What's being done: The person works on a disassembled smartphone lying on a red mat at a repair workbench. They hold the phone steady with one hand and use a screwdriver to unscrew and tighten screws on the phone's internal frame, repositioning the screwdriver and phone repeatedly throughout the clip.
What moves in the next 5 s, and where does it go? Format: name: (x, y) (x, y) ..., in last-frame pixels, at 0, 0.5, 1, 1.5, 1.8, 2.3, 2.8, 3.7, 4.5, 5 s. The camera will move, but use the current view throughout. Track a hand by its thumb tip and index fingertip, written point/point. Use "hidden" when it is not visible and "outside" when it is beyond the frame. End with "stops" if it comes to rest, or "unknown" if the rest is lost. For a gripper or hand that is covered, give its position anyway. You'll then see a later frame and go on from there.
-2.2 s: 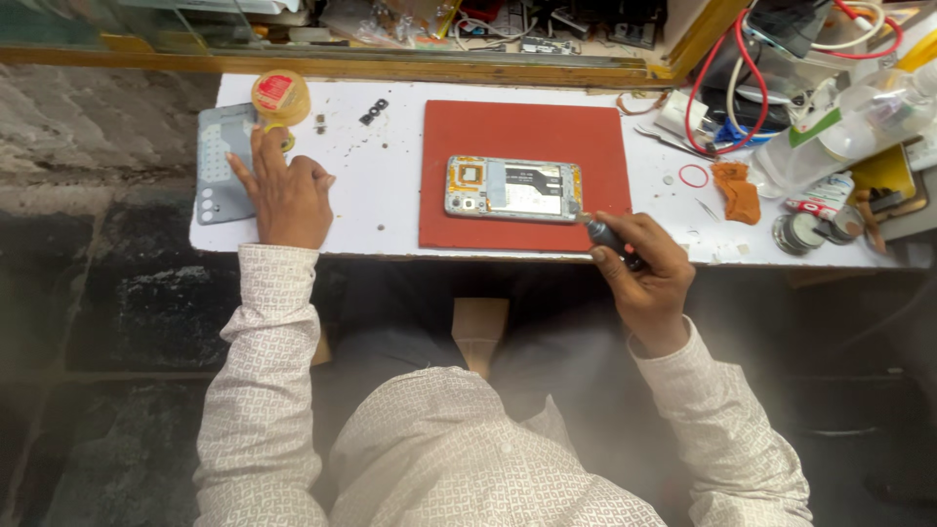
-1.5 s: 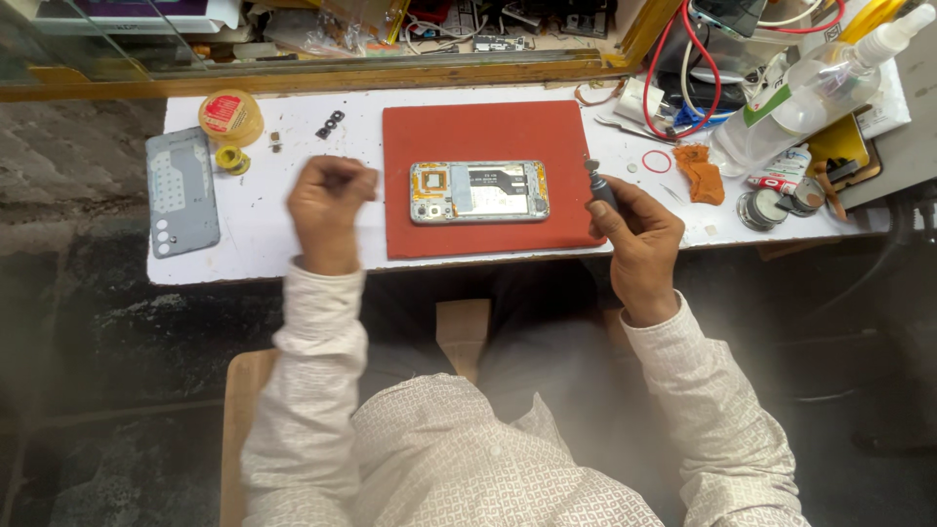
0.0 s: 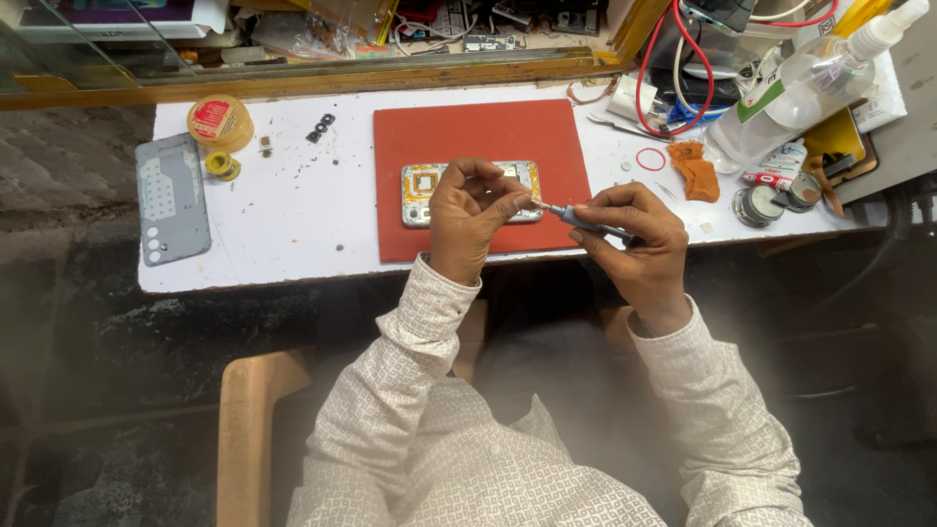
grey precision screwdriver: (589, 220) (582, 221) (589, 206) (539, 225) (530, 221) (523, 217) (495, 204) (506, 206) (513, 205) (514, 205)
opened smartphone: (471, 193) (471, 193) (463, 194) (452, 195) (448, 194) (447, 194) (443, 201) (446, 205) stops
left hand: (521, 195)/(498, 174) (516, 199)/(496, 178) (417, 231)/(393, 165) (397, 246)/(366, 169) (389, 245)/(354, 167) (388, 245)/(356, 165) (385, 252)/(353, 174) (395, 255)/(367, 181) (398, 256)/(372, 187) (398, 258)/(373, 188)
right hand: (573, 235)/(581, 209) (570, 227)/(586, 212) (580, 213)/(617, 192) (525, 231)/(539, 209) (517, 228)/(529, 203) (509, 226)/(523, 199) (498, 209)/(478, 169) (502, 227)/(517, 177) (518, 225)/(526, 176) (523, 225)/(526, 177)

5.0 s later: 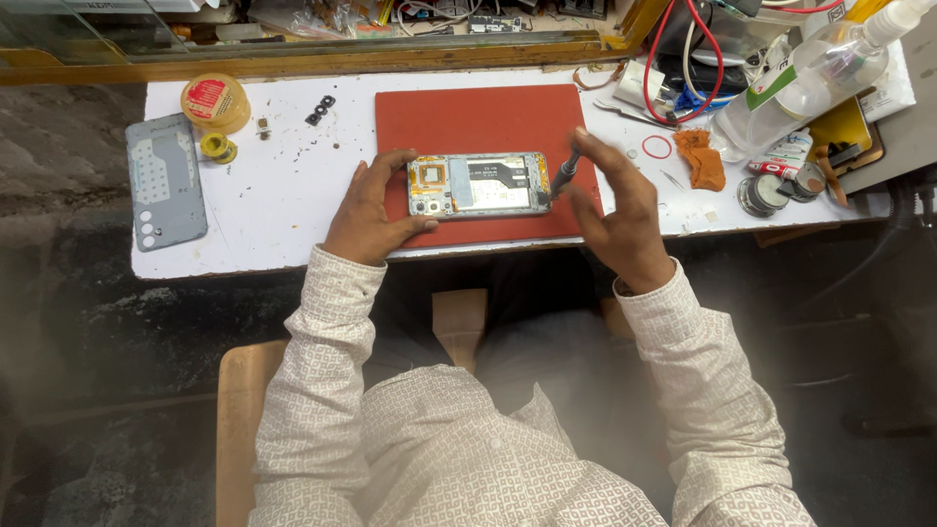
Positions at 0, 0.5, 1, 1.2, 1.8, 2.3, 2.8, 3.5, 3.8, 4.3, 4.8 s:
grey precision screwdriver: (565, 170) (566, 167) (562, 164) (564, 161) (568, 156) (575, 159) (602, 160) (609, 152) (609, 155) (616, 161) (620, 174)
left hand: (436, 229)/(412, 157) (438, 225)/(414, 153) (439, 221)/(413, 148) (439, 222)/(413, 147) (436, 217)/(411, 144) (434, 219)/(407, 145) (372, 189)/(350, 159) (232, 181)/(216, 184) (236, 179)/(220, 187) (276, 157)/(265, 150) (527, 207)/(509, 197)
right hand: (571, 192)/(583, 139) (567, 188)/(583, 127) (561, 186)/(572, 132) (560, 179)/(570, 127) (559, 177)/(579, 125) (565, 177)/(598, 121) (575, 182)/(636, 130) (580, 175)/(652, 123) (579, 180)/(650, 130) (586, 180)/(665, 136) (592, 193)/(681, 150)

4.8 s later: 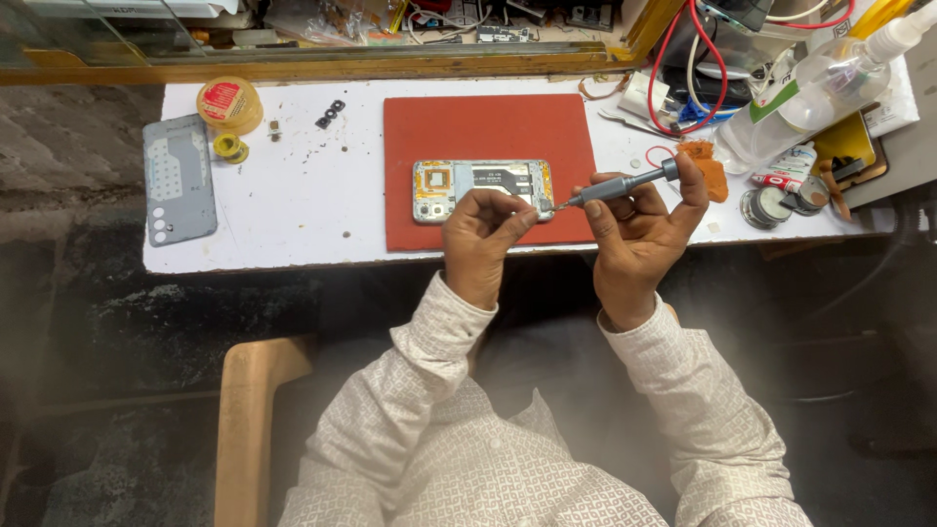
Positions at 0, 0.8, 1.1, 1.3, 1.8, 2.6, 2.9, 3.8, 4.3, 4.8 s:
grey precision screwdriver: (618, 186) (618, 186) (616, 185) (629, 177) (604, 177) (591, 182) (580, 184) (570, 176) stops
left hand: (529, 216)/(512, 206) (539, 211)/(519, 202) (544, 210)/(524, 199) (526, 212)/(507, 196) (446, 231)/(424, 163) (448, 239)/(424, 167) stops
right hand: (591, 203)/(675, 164) (592, 204)/(674, 165) (593, 199)/(674, 161) (604, 194)/(685, 156) (585, 193)/(638, 151) (578, 195)/(621, 157) (582, 192)/(606, 151) (555, 195)/(583, 147) (566, 190)/(585, 143) (557, 195)/(579, 144)

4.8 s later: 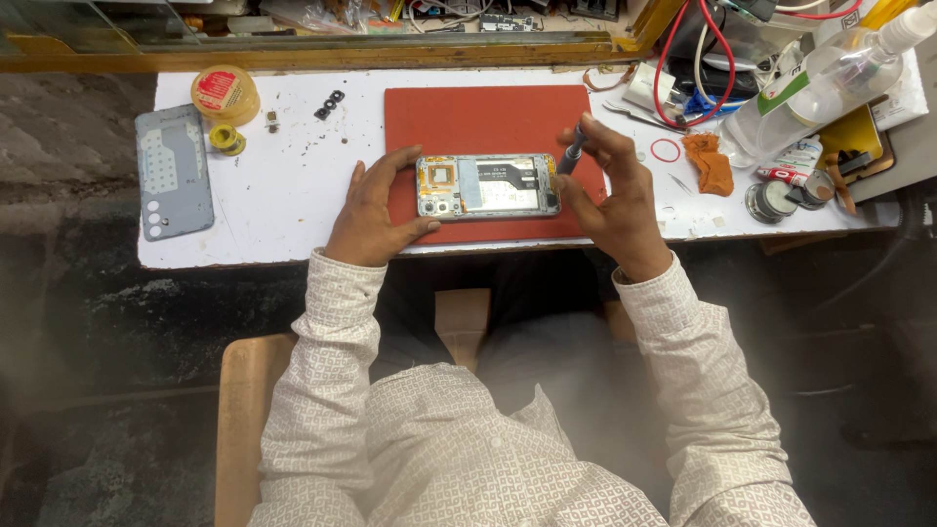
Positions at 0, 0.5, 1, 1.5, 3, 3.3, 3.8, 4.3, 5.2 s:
grey precision screwdriver: (570, 155) (560, 161) (595, 140) (595, 139) (598, 137) (596, 138) (591, 144) (560, 168) (556, 174)
opened smartphone: (488, 186) (485, 185) (461, 187) stops
left hand: (441, 231)/(415, 150) (440, 228)/(414, 148) (233, 182)/(207, 173) (224, 184)/(209, 190) (499, 172)/(475, 165) (495, 170)/(474, 164) (496, 167)/(477, 166) (392, 163)/(381, 166) (371, 163)/(362, 162)
right hand: (560, 180)/(584, 123) (557, 176)/(563, 132) (581, 156)/(632, 102) (579, 156)/(632, 104) (578, 156)/(670, 109) (575, 158)/(665, 113) (569, 159)/(657, 121) (545, 184)/(593, 131) (541, 190)/(573, 135)

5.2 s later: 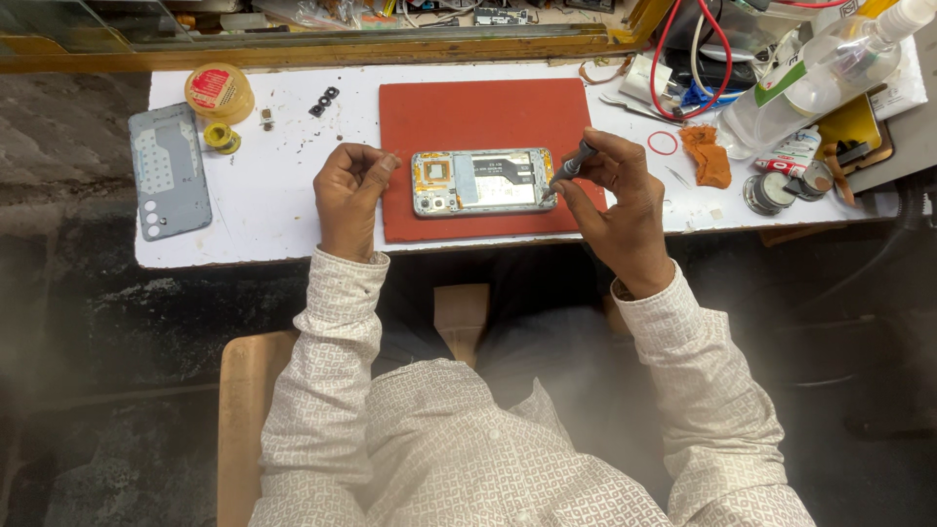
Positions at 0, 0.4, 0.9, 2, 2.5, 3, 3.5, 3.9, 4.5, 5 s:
grey precision screwdriver: (571, 167) (568, 171) (565, 171) (561, 168) (561, 167) (557, 170) (555, 160) (601, 139) (602, 149) (598, 148)
left hand: (392, 159)/(383, 159) (393, 160)/(384, 159) (395, 158)/(388, 157) (397, 160)/(390, 159) (412, 167)/(401, 150) (427, 176)/(413, 151) (421, 165)/(410, 143) (242, 163)/(232, 152) (240, 151)/(229, 153) (224, 143)/(220, 146)
right hand: (556, 183)/(588, 130) (555, 187)/(585, 137) (554, 183)/(574, 134) (559, 184)/(577, 130) (560, 183)/(572, 135) (554, 185)/(567, 138) (549, 175)/(562, 128) (584, 155)/(629, 109) (582, 168)/(636, 121) (578, 169)/(631, 120)

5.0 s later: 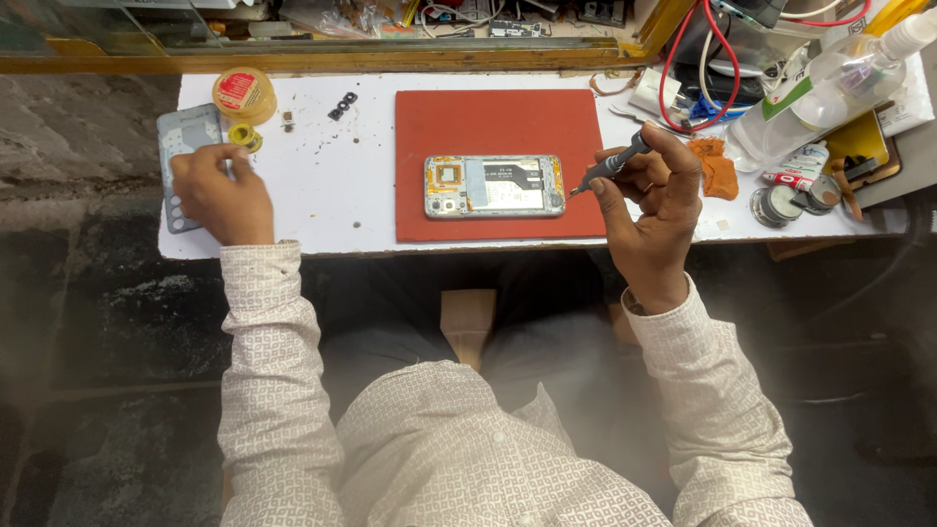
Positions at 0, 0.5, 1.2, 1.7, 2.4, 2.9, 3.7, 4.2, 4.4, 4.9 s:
grey precision screwdriver: (612, 164) (612, 166) (610, 169) (616, 169) (640, 158) (630, 165) (616, 171) stops
grey-blue phone back cover: (192, 167) (192, 167) (199, 166) (174, 152) stops
left hand: (241, 148)/(237, 151) (249, 162)/(242, 169) (262, 157)/(251, 160) (328, 151)/(310, 153) (525, 201)/(505, 194) (527, 194)/(506, 187) (513, 182)/(496, 180) stops
right hand: (591, 184)/(646, 137) (593, 183)/(649, 132) (591, 188)/(646, 137) (597, 186)/(654, 144) (616, 177)/(719, 133) (607, 179)/(704, 144) (589, 183)/(684, 163) (588, 185)/(686, 168) stops

